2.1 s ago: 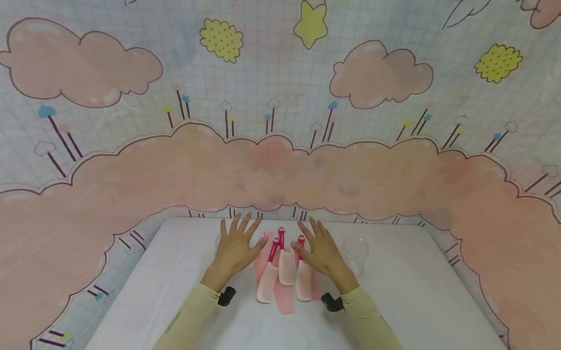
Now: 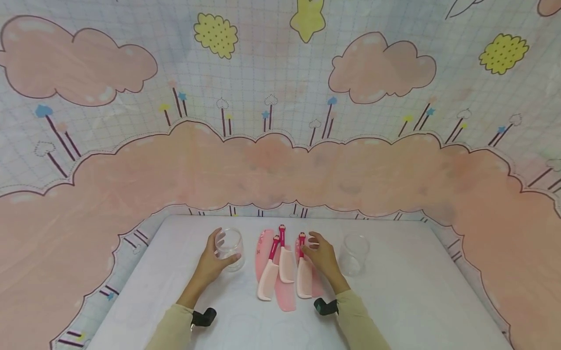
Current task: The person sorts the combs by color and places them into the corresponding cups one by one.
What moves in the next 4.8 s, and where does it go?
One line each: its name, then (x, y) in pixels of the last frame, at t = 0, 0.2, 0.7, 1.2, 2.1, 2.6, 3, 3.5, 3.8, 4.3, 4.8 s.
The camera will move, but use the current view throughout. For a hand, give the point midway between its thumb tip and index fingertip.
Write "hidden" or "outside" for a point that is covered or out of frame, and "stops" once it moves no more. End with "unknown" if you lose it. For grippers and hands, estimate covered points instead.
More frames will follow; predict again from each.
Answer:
pale pink comb with magenta handle: (303, 265) (303, 265) (303, 265) (302, 265) (305, 262) (307, 258) (308, 249) (306, 240) (303, 235) (292, 230) (280, 222)
right hand: (300, 239) (300, 240) (298, 243) (296, 244) (297, 241) (299, 235) (301, 226) (301, 218) (299, 213) (291, 208) (283, 201)

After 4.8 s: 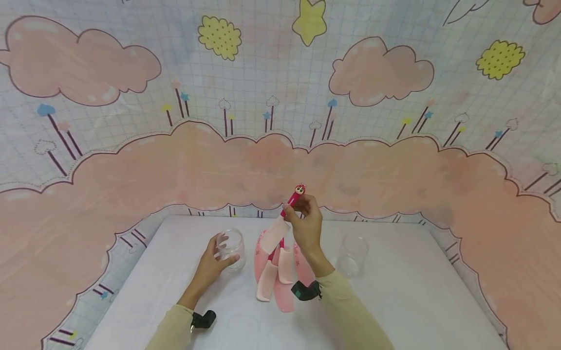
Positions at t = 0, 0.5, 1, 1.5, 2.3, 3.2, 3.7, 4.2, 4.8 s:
pale pink comb with magenta handle: (280, 222) (266, 216) (250, 215) (241, 218) (235, 228) (232, 237) stops
right hand: (283, 202) (270, 198) (253, 197) (242, 201) (232, 211) (229, 221) (231, 223) (237, 220) (248, 216)

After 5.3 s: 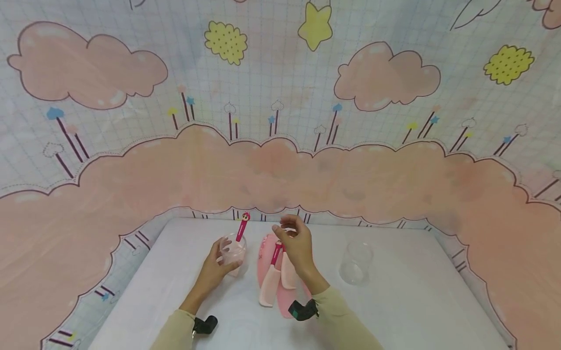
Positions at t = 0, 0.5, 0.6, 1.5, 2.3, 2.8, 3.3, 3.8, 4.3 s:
right hand: (271, 223) (283, 230) (285, 230) (285, 235) (281, 242) (280, 244) (281, 242) (282, 239) (286, 238)

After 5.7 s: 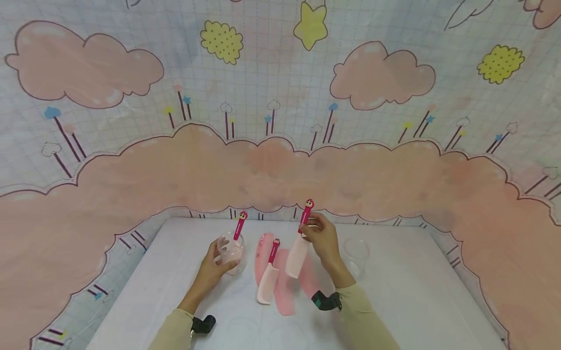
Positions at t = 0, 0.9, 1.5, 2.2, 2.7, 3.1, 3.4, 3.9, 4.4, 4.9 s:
pale pink comb with magenta handle: (301, 239) (288, 229) (275, 224) (262, 222) (252, 216) (248, 216) (244, 220) (238, 226) (238, 229) (236, 233)
right hand: (297, 220) (287, 211) (274, 207) (262, 206) (255, 202) (251, 203) (245, 207) (236, 214) (235, 216) (234, 220)

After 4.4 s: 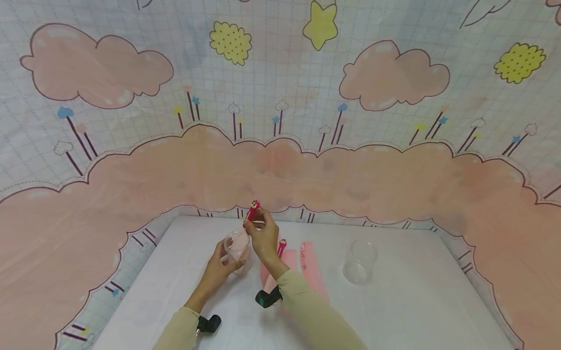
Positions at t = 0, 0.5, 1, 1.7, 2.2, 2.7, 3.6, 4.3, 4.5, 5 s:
right hand: (242, 217) (240, 220) (238, 224) (239, 227) (248, 219) (256, 217) (274, 225) (281, 232) (281, 234) (281, 241)

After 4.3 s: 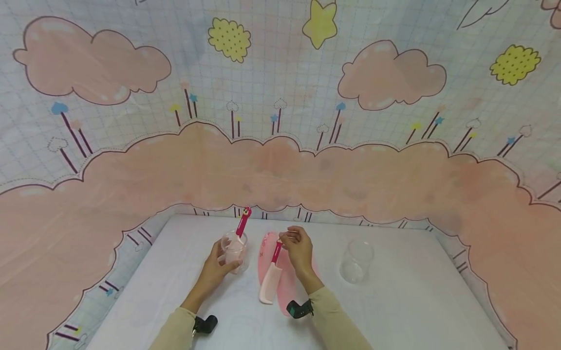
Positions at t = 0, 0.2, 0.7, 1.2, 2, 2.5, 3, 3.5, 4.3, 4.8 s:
pale pink comb with magenta handle: (272, 270) (272, 270) (272, 270) (272, 270) (273, 271) (273, 271) (274, 271) (283, 269) (286, 265) (286, 258)
right hand: (278, 232) (279, 233) (279, 241) (276, 245) (273, 247) (273, 246) (272, 247) (273, 247) (274, 239) (276, 232)

